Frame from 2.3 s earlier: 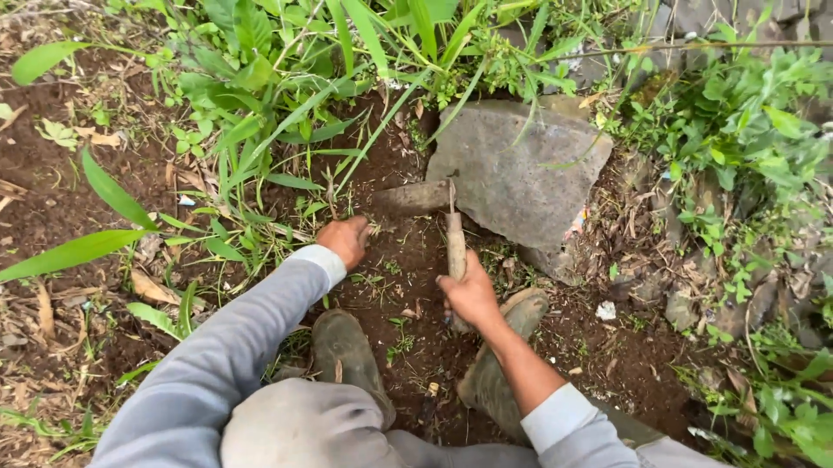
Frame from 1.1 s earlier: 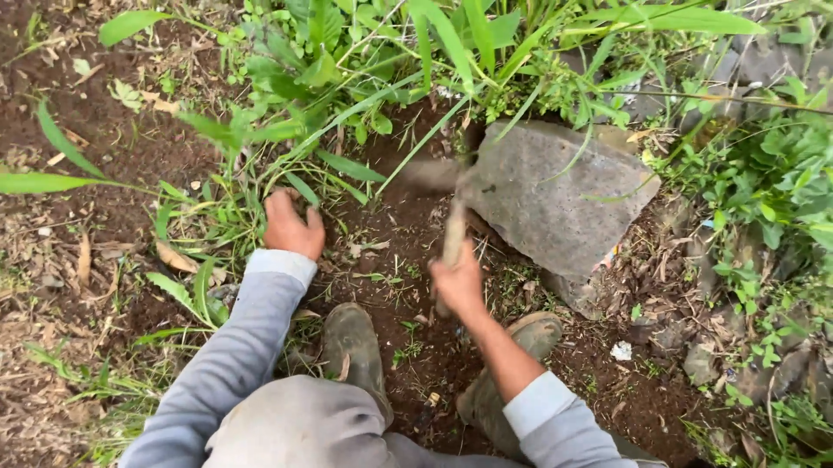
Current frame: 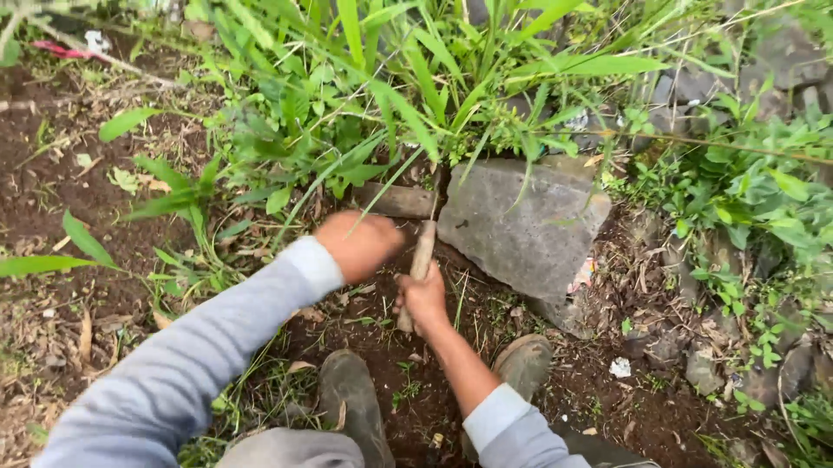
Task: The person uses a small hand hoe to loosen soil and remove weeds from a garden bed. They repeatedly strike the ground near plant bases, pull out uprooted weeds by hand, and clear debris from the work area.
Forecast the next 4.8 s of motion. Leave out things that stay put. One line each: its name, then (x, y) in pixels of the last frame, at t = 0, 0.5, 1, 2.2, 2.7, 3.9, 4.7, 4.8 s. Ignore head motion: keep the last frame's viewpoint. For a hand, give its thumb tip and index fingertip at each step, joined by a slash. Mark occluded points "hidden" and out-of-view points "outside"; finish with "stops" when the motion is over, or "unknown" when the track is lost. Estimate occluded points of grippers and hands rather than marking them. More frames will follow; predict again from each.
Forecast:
small hand hoe with wooden handle: (428, 225) (430, 225) (521, 177) (440, 164) (523, 164) (431, 104) (485, 143) (442, 157)
bunch of long grass weeds: (397, 104) (397, 104) (295, 88) (278, 171) (271, 155) (208, 148) (218, 155) (221, 160)
left hand: (382, 243)/(383, 250) (410, 159)/(475, 83) (376, 147)/(379, 143) (404, 198)/(394, 172) (375, 165)/(378, 175) (330, 167)/(333, 165) (321, 179)/(329, 178) (319, 174)/(330, 172)
right hand: (400, 278)/(413, 264) (399, 278)/(417, 256) (448, 202)/(478, 199) (411, 208)/(421, 202) (450, 184)/(479, 184) (433, 182)/(450, 162) (434, 180)/(453, 180) (407, 206)/(425, 201)

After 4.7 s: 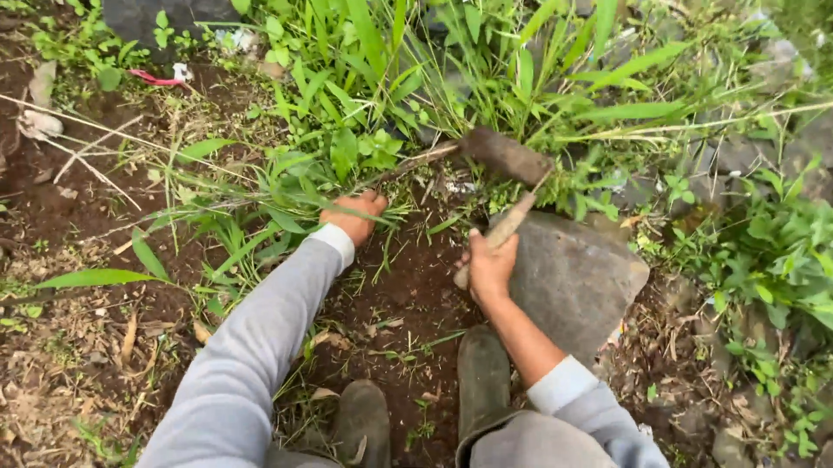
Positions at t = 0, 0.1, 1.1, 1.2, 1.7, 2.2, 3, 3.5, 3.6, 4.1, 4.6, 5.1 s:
small hand hoe with wooden handle: (528, 200) (484, 208) (503, 191) (538, 180) (507, 191) (446, 215) (490, 192) (438, 214) (451, 201) (498, 184) (489, 197) (489, 196)
bunch of long grass weeds: (286, 195) (286, 200) (282, 201) (278, 199) (270, 201) (275, 197) (275, 197) (269, 192) (273, 192) (271, 193) (266, 199) (255, 186)
left hand: (365, 216)/(372, 215) (364, 211)/(374, 209) (359, 216)/(367, 218) (358, 219)/(366, 221) (360, 228)/(365, 224) (337, 227)/(348, 227) (346, 226)/(343, 231) (343, 228)/(341, 233) (346, 229)/(341, 233) (341, 237)/(337, 238) (328, 237)/(318, 249) (329, 223)/(332, 219)
right hand: (475, 230)/(493, 231) (446, 251)/(463, 248) (469, 230)/(485, 226) (483, 214)/(505, 215) (451, 231)/(477, 221) (426, 269)/(439, 254) (437, 230)/(454, 225) (414, 267)/(426, 258) (430, 254)/(442, 245) (458, 226)/(473, 215) (448, 243)/(465, 236) (453, 246)/(468, 233)

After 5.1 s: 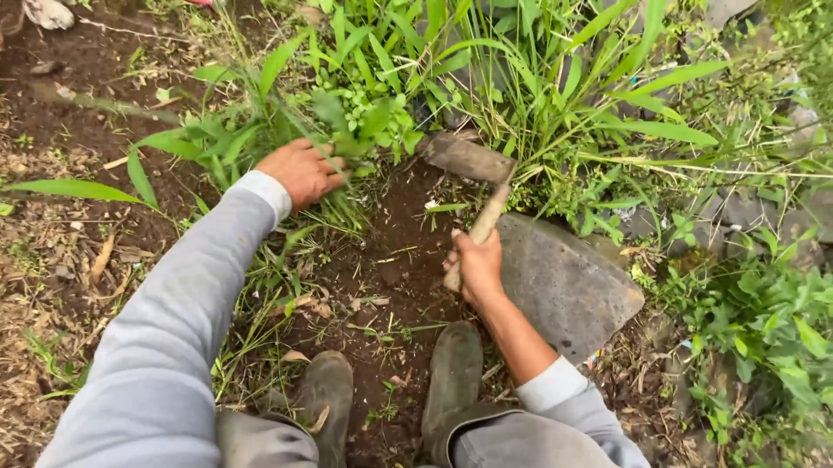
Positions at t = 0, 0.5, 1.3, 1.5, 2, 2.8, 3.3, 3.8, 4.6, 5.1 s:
small hand hoe with wooden handle: (501, 194) (535, 189) (447, 177) (438, 148) (478, 179) (480, 192) (494, 196) (392, 230) (407, 245) (433, 255)
bunch of long grass weeds: (267, 130) (322, 130) (242, 159) (237, 163) (219, 193) (225, 198) (204, 213) (162, 275) (137, 272) (146, 262)
short piece of brown wood: hidden (446, 137) (319, 265) stops
left hand: (335, 186)/(338, 183) (409, 178)/(419, 144) (347, 202)/(352, 160) (338, 192)/(338, 168) (316, 190)/(319, 186) (322, 208)/(324, 197) (316, 221)/(321, 212) (272, 258)/(277, 254) (217, 290)/(260, 257) (276, 283)/(270, 233)
right hand: (455, 236)/(471, 226) (484, 225)/(501, 225) (426, 226)/(440, 217) (434, 215)/(443, 191) (422, 193)/(443, 193) (423, 206)/(443, 205) (435, 205)/(444, 208) (351, 263)/(363, 256) (357, 273)/(374, 271) (380, 274)/(397, 276)

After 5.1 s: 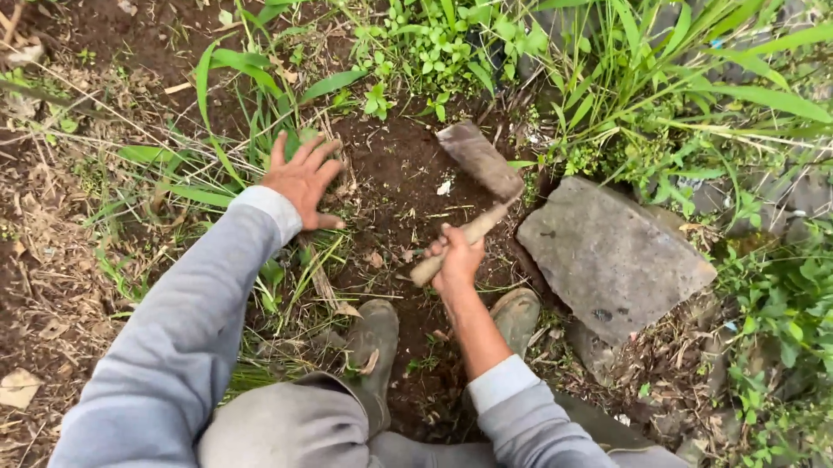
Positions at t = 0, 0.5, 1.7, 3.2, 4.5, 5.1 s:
small hand hoe with wooden handle: (500, 211) (506, 224) (452, 212) (464, 164) (535, 74) (504, 92)
bunch of long grass weeds: (221, 189) (224, 194) (217, 232) (188, 278) (163, 269) (163, 269)
short piece of brown wood: (319, 279) (333, 279) hidden (361, 253) stops
clump of small leafy weeds: (429, 58) (429, 58) (429, 58) (429, 58) (431, 72) (425, 85)
left hand: (343, 224)/(339, 172) (329, 254)/(340, 189) (359, 268)/(345, 220) (298, 302)/(304, 224) (414, 93)/(408, 87) (414, 81)/(410, 93)
right hand: (444, 226)/(459, 229) (446, 234)/(461, 237) (405, 240)/(419, 241) (416, 191)/(435, 189) (486, 105)/(503, 106) (460, 128)/(471, 124)

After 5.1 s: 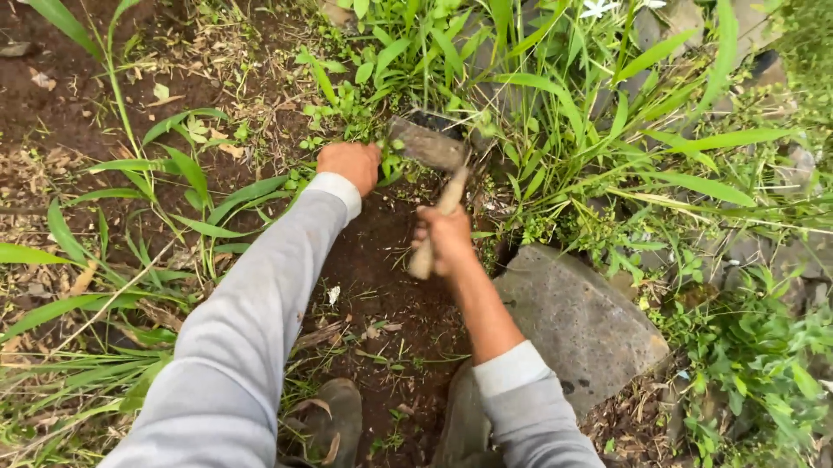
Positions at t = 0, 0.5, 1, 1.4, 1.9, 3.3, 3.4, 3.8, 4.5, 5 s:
small hand hoe with wooden handle: (461, 175) (435, 181) (428, 152) (406, 162) (421, 157) (410, 188) (395, 200) (420, 188) (442, 235) (413, 233)
clump of small leafy weeds: (384, 156) (362, 153) (332, 166) (350, 166) (347, 172) (321, 242) (320, 242) (316, 269) (316, 278) (309, 291)
left hand: (371, 156)/(368, 164) (342, 161)/(349, 163) (310, 170)/(308, 170) (355, 191)/(343, 124) (316, 176)/(321, 167) (288, 242)/(289, 242) (287, 242)/(288, 241) (285, 287)/(297, 252) (280, 300)/(292, 273) (279, 318)/(287, 290)
right hand: (419, 211)/(430, 204) (401, 217)/(414, 215) (393, 191)/(408, 188) (374, 205)/(389, 198) (383, 195)/(400, 189) (369, 229)/(382, 220) (358, 242)/(366, 234) (377, 227)/(394, 217) (399, 267)/(413, 261) (383, 283)/(396, 275)

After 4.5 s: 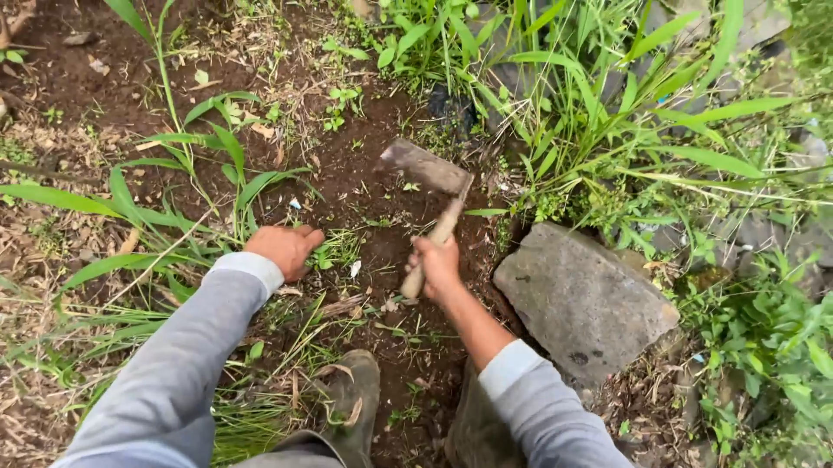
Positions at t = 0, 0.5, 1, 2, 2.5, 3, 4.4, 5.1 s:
small hand hoe with wooden handle: (456, 205) (429, 201) (386, 245) (365, 277) (281, 329) (489, 271) (482, 188) (434, 195)
bunch of long grass weeds: (130, 331) (130, 331) (130, 331) (109, 363) (70, 458) outside stops
clump of small leafy weeds: (336, 250) (330, 261) (330, 276) (296, 310) (237, 389) (259, 403) (271, 398) (271, 398)
left hand: (303, 269)/(314, 244) (302, 284)/(309, 259) (297, 297)/(302, 273) (303, 339)/(280, 307) outside/(223, 415) (216, 437)/(257, 360) (199, 431)/(261, 357) (264, 451)/(262, 356)
right hand: (414, 236)/(428, 232) (401, 249)/(413, 241) (370, 299)/(380, 281) (344, 334)/(356, 314) (288, 391)/(291, 362) (434, 276)/(448, 278) (429, 203)/(447, 194) (381, 231)/(395, 219)

